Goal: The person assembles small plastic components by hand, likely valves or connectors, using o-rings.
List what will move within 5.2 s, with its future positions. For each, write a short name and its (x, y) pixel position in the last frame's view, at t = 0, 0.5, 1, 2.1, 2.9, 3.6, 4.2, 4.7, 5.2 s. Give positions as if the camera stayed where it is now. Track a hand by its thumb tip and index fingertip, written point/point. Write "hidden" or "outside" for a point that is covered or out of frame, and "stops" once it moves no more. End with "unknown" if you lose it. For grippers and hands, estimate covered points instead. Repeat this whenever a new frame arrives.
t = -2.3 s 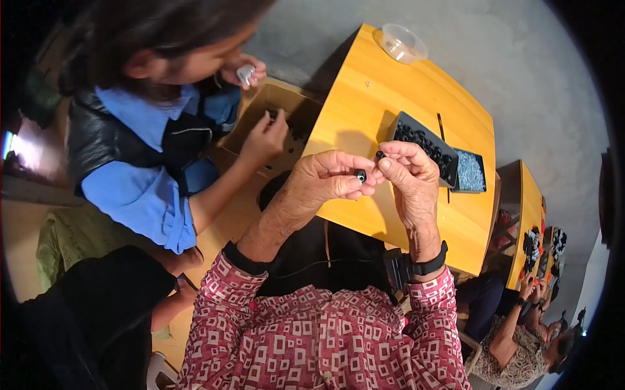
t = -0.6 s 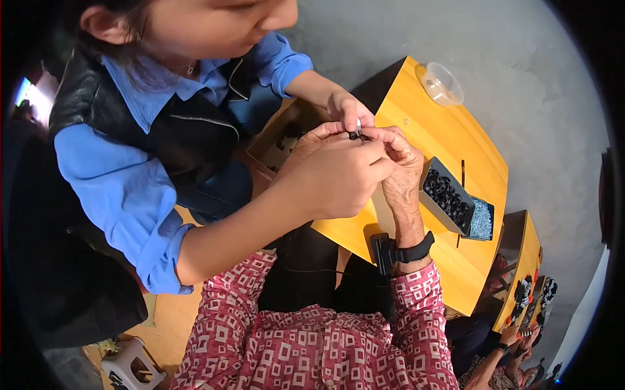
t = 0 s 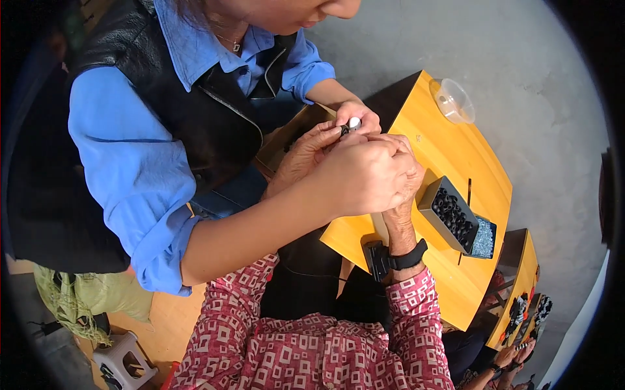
round black plastic shell: (345, 129) (352, 124) (365, 151) stops
left hand: (384, 179)/(387, 180) (370, 175)/(368, 176) (361, 132)/(367, 140) (362, 160)/(369, 160) (367, 175)/(374, 167) (373, 178)/(377, 167) (362, 162)/(372, 161) (361, 161)/(367, 162) (334, 192)/(341, 195)
right hand: (369, 156)/(370, 143) (363, 155)/(366, 135) (384, 184)/(383, 177) (381, 194)/(379, 187) (382, 196)/(380, 190) (386, 198)/(384, 192) (400, 164)/(398, 155) (385, 176)/(381, 170) (388, 180)/(386, 174)

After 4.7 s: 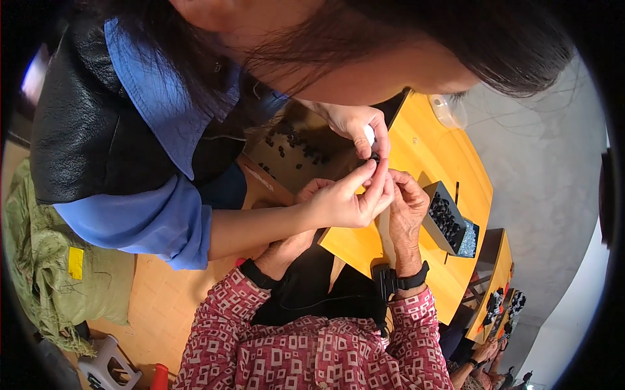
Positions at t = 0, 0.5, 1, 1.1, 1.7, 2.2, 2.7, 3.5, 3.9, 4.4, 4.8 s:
left hand: (368, 164)/(375, 166) (339, 196)/(347, 200) (337, 199)/(347, 204) (350, 177)/(359, 181) (361, 163)/(382, 169) (377, 193)/(380, 180) (372, 177)/(380, 169) (372, 159)/(387, 158) (375, 162)/(382, 161) (363, 186)/(378, 179) (315, 203)/(329, 193)
right hand: (388, 180)/(384, 173) (390, 184)/(387, 177) (389, 187)/(387, 180) (385, 186)/(381, 180) (388, 191)/(384, 185) (411, 170)/(404, 155) (417, 170)/(392, 159) (420, 174)/(397, 166) (430, 176)/(406, 164) (430, 171)/(402, 161) (424, 169)/(394, 160)

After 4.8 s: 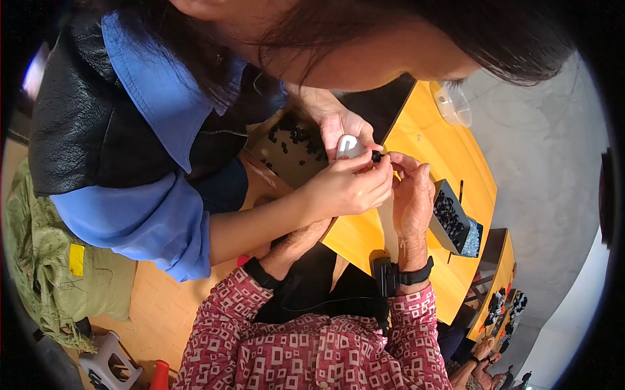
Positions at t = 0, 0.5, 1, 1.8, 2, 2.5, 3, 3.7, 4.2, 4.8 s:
round black plastic shell: (376, 156) (381, 155) (386, 153) (452, 223) (443, 259) (464, 292) (478, 310) (438, 237) hidden hidden
left hand: (316, 199)/(330, 189) (315, 193)/(333, 186) (311, 203)/(324, 193) (326, 215)/(331, 207) (367, 243)/(370, 234) (434, 270)/(433, 268) (455, 287)/(450, 292) (418, 224)/(416, 222) (310, 119)/(307, 109) (422, 209)/(425, 202)
right hand: (427, 165)/(396, 156) (423, 165)/(389, 156) (419, 163)/(396, 154) (428, 217)/(430, 205) (412, 249)/(417, 234) (432, 279)/(444, 268) (444, 295)/(459, 288) (447, 280)/(466, 264) (469, 243)/(471, 236) (435, 219)/(438, 215)

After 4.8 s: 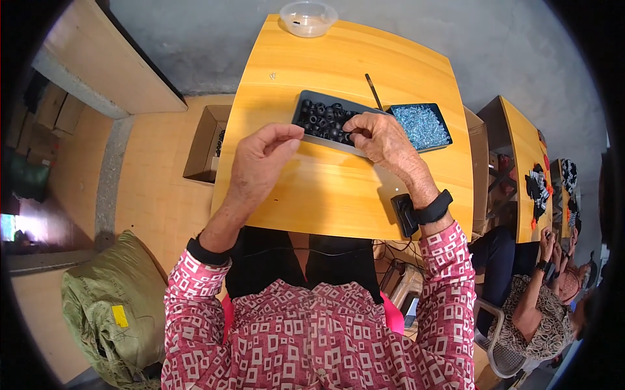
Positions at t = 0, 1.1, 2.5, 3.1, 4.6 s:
round black plastic shell: hidden (323, 175) (356, 184) hidden (394, 192)
tangled small metal springs: hidden hidden hidden (423, 128) (399, 191)
left hand: (294, 143)/(298, 133) (316, 178)/(323, 168) (348, 178)/(358, 176) unknown
right hand: (354, 137)/(357, 130) (408, 133)/(407, 136) (423, 132)/(422, 128) (427, 129)/(426, 124) (402, 197)/(407, 186)

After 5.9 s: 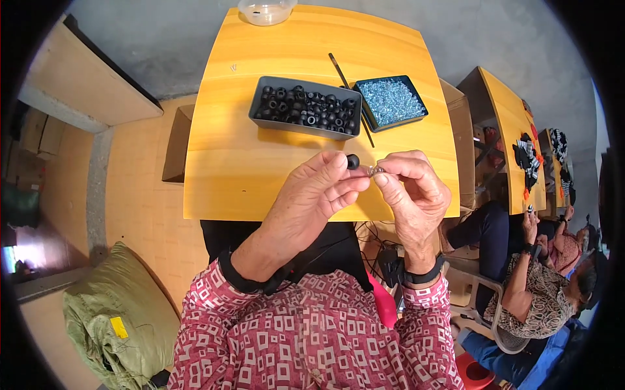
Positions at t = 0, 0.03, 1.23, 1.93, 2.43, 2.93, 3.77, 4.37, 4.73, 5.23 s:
round black plastic shell: (352, 162) (352, 162) (352, 173) (352, 137) hidden hidden (354, 133) (355, 139) (358, 143) (358, 145)
tangled small metal springs: (375, 171) (374, 171) (364, 172) (371, 137) (378, 122) hidden hidden hidden hidden hidden
left hand: (337, 161)/(349, 158) (337, 160)/(349, 159) (351, 180)/(351, 164) (356, 138)/(359, 129) (367, 124)/(365, 119) (371, 127)/(369, 130) (352, 133)/(354, 125) (350, 137)/(354, 128) (353, 142)/(356, 132) (352, 144)/(357, 134)
right hand: (375, 178)/(383, 166) (374, 178)/(382, 167) (365, 181)/(371, 169) (369, 141)/(372, 136) (380, 128)/(383, 123) (384, 139)/(386, 131) (376, 101)/(374, 97) (380, 98)/(378, 93) (385, 97)/(382, 94) (387, 94)/(385, 86)

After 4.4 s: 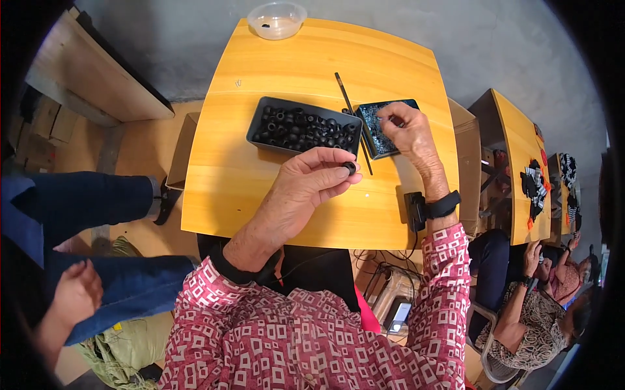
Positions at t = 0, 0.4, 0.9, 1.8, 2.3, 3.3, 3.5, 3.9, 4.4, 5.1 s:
round black plastic shell: (349, 169) (351, 172) (351, 175) (335, 179) (339, 183) (355, 204) (348, 200) (328, 202) (318, 195) (313, 192)
small metal spring: hidden hidden hidden (383, 112) (392, 115) (362, 198) hidden hidden hidden (323, 206)
left hand: (344, 167)/(349, 157) (346, 172)/(351, 161) (345, 174)/(352, 163) (328, 180)/(334, 167) (329, 182)/(334, 169) (351, 213)/(355, 194) (339, 209)/(346, 186) (321, 210)/(330, 188) (307, 199)/(314, 185) (298, 199)/(303, 183)
right hand: (384, 122)/(382, 116) (388, 121)/(386, 118) (391, 117)/(390, 109) (390, 109)/(387, 101) (393, 112)/(392, 107) (367, 206)/(367, 194) (358, 212)/(359, 201) (348, 222)/(341, 205) (341, 219)/(332, 200) (334, 213)/(334, 208)

